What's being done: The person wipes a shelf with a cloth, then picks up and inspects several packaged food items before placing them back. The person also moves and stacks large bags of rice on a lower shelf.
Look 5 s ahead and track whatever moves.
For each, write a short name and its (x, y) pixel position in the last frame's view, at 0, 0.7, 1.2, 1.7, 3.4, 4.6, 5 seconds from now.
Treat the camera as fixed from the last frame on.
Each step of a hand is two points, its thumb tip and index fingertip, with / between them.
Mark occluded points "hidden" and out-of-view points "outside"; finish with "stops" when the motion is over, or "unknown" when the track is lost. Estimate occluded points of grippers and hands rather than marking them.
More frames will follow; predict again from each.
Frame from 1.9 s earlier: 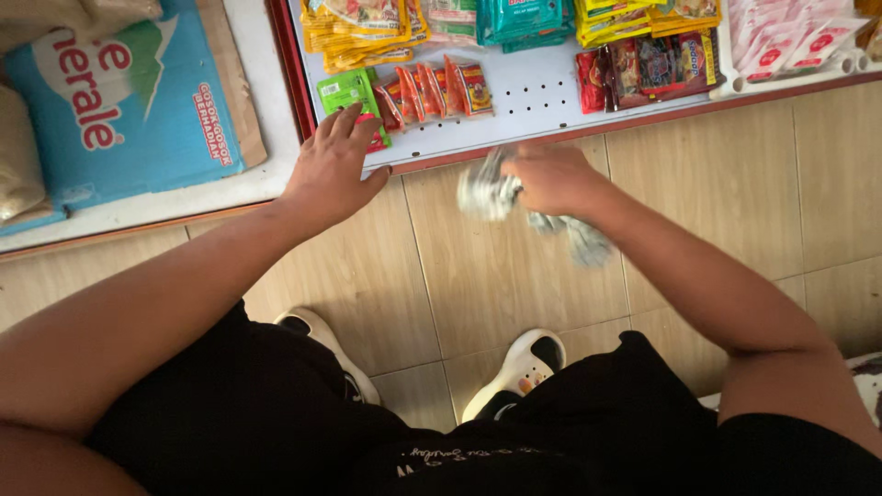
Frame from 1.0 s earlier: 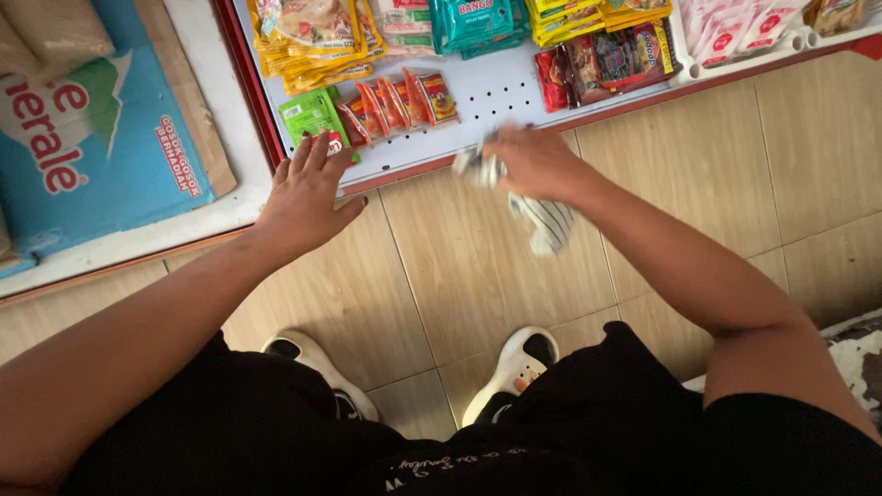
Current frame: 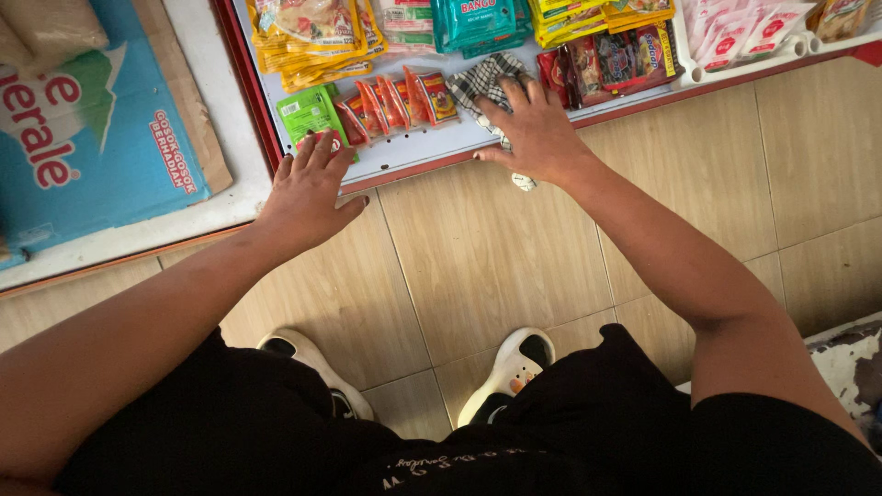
black-and-white checkered cloth: (491, 91) (491, 90) (510, 249) (501, 99) (442, 281) stops
yellow Masako sachet strip: hidden hidden hidden hidden outside (446, 183) (448, 189)
left hand: (362, 204)/(347, 151) (364, 206)/(349, 154) (362, 205)/(347, 148) (359, 206)/(347, 153) (351, 210)/(344, 159) (459, 267)/(411, 123) (438, 250)/(453, 150)
right hand: (481, 158)/(480, 101) (481, 160)/(481, 102) (491, 189)/(473, 173) (497, 124)/(484, 94) (540, 7)/outside (458, 177)/(458, 110) (472, 207)/(471, 123)

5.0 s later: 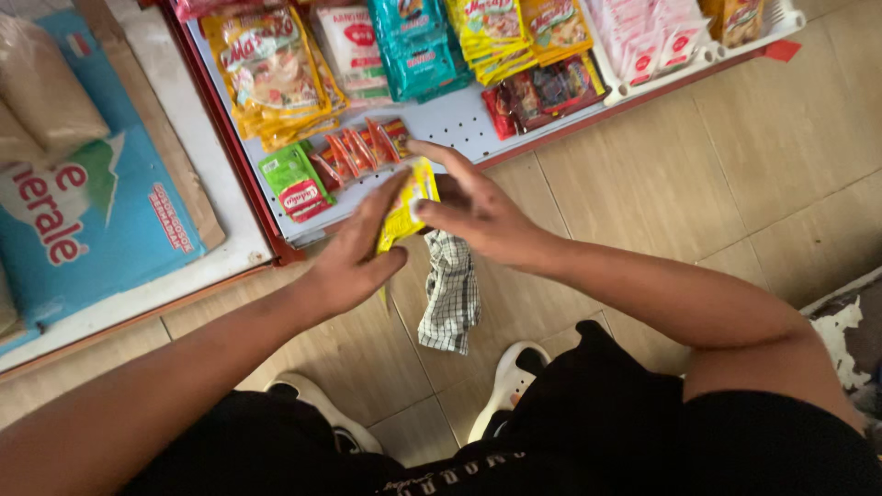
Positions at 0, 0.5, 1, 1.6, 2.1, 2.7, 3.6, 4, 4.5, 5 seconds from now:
yellow Masako sachet strip: (409, 207) (488, 205) (475, 185) (435, 189) (434, 189) (432, 165) (404, 181) (402, 183) (390, 194) (386, 189)
left hand: (404, 256)/(403, 170) (483, 209)/(486, 217) (465, 183)/(472, 171) (426, 182)/(419, 158) (426, 182)/(424, 165) (423, 164)/(419, 143) (365, 146)/(379, 139) (355, 150)/(373, 137) (345, 160)/(378, 145) (369, 183)/(358, 156)
right hand: (421, 211)/(413, 145) (516, 177)/(525, 154) (494, 154)/(502, 115) (446, 68)/outside (448, 73)/(445, 25) (457, 168)/(451, 160) (456, 233)/(446, 224) (450, 232)/(445, 223) (443, 235)/(437, 229) (431, 227)/(420, 227)

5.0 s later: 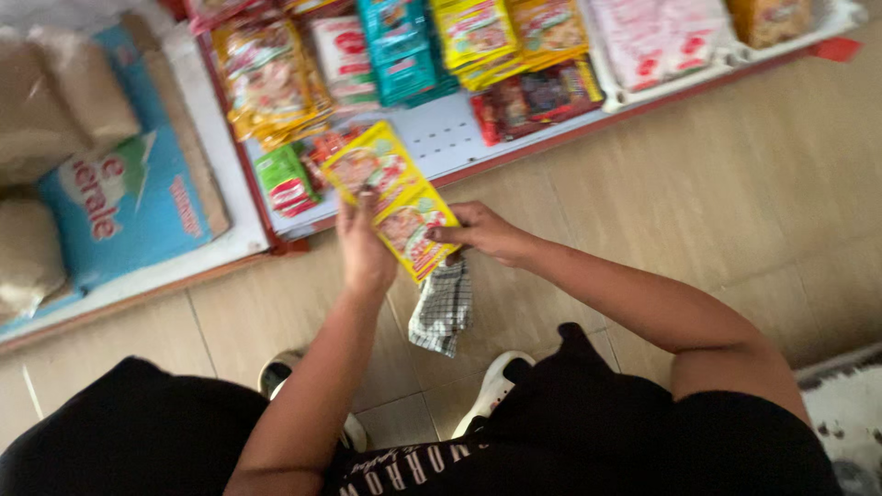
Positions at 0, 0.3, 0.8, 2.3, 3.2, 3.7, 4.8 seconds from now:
black-and-white checkered cloth: (441, 303) (441, 303) (441, 308) (518, 160) (498, 180) (445, 212) (455, 291)
yellow Masako sachet strip: (393, 198) (402, 197) (419, 193) (439, 191) (446, 197) (419, 160) (402, 167)
left hand: (371, 194)/(363, 168) (388, 186)/(379, 163) (405, 188)/(400, 167) (423, 184)/(427, 162) (438, 176)/(462, 160) (394, 163)/(455, 147) (395, 158)/(423, 139)
right hand: (436, 235)/(428, 235) (442, 273)/(433, 231) (456, 307)/(432, 271) (549, 128)/(544, 106) (491, 190)/(500, 138) (464, 266)/(433, 230) (467, 295)/(447, 249)

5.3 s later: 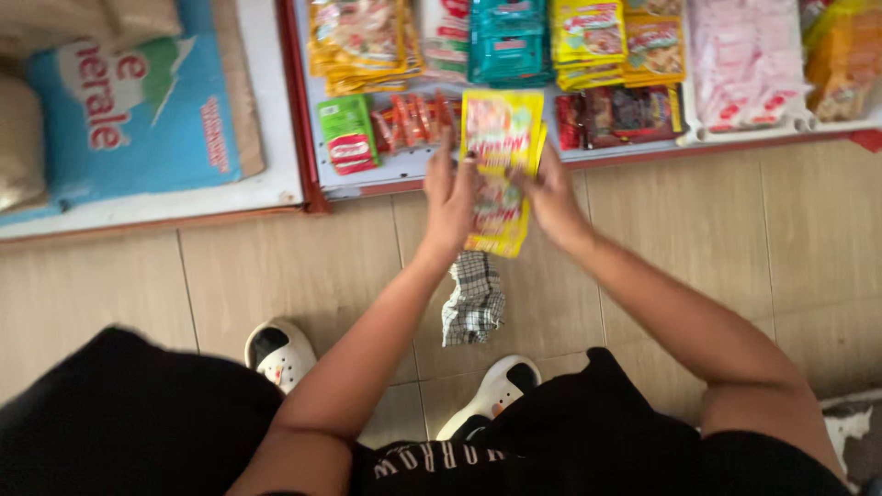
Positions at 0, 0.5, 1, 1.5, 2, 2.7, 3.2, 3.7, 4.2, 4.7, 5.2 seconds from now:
black-and-white checkered cloth: (473, 298) (454, 279) (380, 325) (128, 371) (91, 427) outside outside outside (33, 298) outside (9, 226)
yellow Masako sachet strip: (498, 171) (597, 2) outside stops
left hand: (465, 163)/(446, 129) (468, 311)/(459, 271) (367, 302)/(373, 284) (126, 345)/(134, 328) (106, 391)/(108, 380) outside outside outside outside outside outside
right hand: (509, 169)/(520, 129) outside (284, 131)/(253, 89) (197, 291)/(148, 276) (17, 320)/outside (3, 110)/outside outside (84, 245)/(45, 246) (121, 273)/(108, 274) (94, 228)/(71, 225) (102, 204)/(82, 209)

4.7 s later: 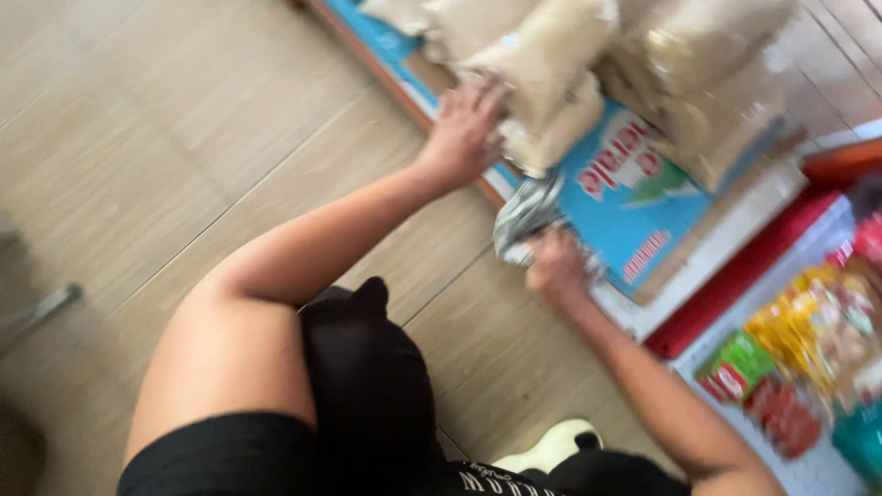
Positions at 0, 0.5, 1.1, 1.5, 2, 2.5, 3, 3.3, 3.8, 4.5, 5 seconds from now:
black-and-white checkered cloth: (535, 220) (521, 213) (634, 208) (605, 259) (739, 207) (722, 187) (541, 271) (467, 279) (484, 265) stops
clear plastic bag of rice: (546, 55) (546, 55) (546, 55) (546, 55) (546, 55) (546, 55) (546, 55) (546, 55) (546, 55) (530, 73) (576, 134)
left hand: (499, 144)/(505, 90) (486, 192)/(500, 152) (472, 223)/(494, 190) (476, 228)/(497, 200) (484, 216)/(481, 210) (457, 226)/(468, 211) (487, 225)/(502, 195) (468, 218)/(469, 197) (517, 143)/(509, 76) (534, 97)/(529, 59) (569, 162)/(558, 82)
right hand: (539, 261)/(530, 242) (547, 248)/(531, 231) (664, 245)/(661, 222) (600, 302)/(596, 278) (757, 199)/(770, 171) (705, 225)/(717, 194) (571, 293)/(553, 261) (507, 297)/(487, 283) (512, 260)/(510, 220) (544, 230)/(547, 198) (610, 181)/(589, 158)

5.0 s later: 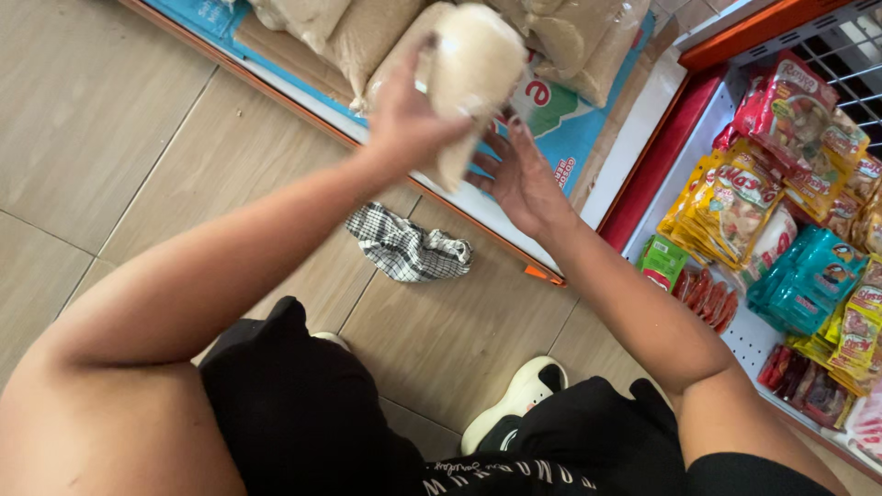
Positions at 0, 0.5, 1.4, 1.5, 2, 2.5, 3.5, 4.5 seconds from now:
clear plastic bag of rice: (470, 85) (519, 140) (492, 117) (496, 119) (494, 109) (506, 123) stops
left hand: (473, 115)/(433, 26) (485, 171)/(474, 104) (437, 214)/(466, 158) (434, 214)/(464, 158) (425, 197)/(450, 136) (439, 195)/(437, 126) (441, 207)/(440, 134) (462, 164)/(434, 94)
right hand: (519, 129)/(493, 104) (539, 129)/(517, 118) (510, 107)/(509, 104) (509, 112)/(519, 101) (495, 121)/(523, 90) (483, 131)/(534, 79) (468, 167)/(497, 109) (488, 192)/(497, 119)

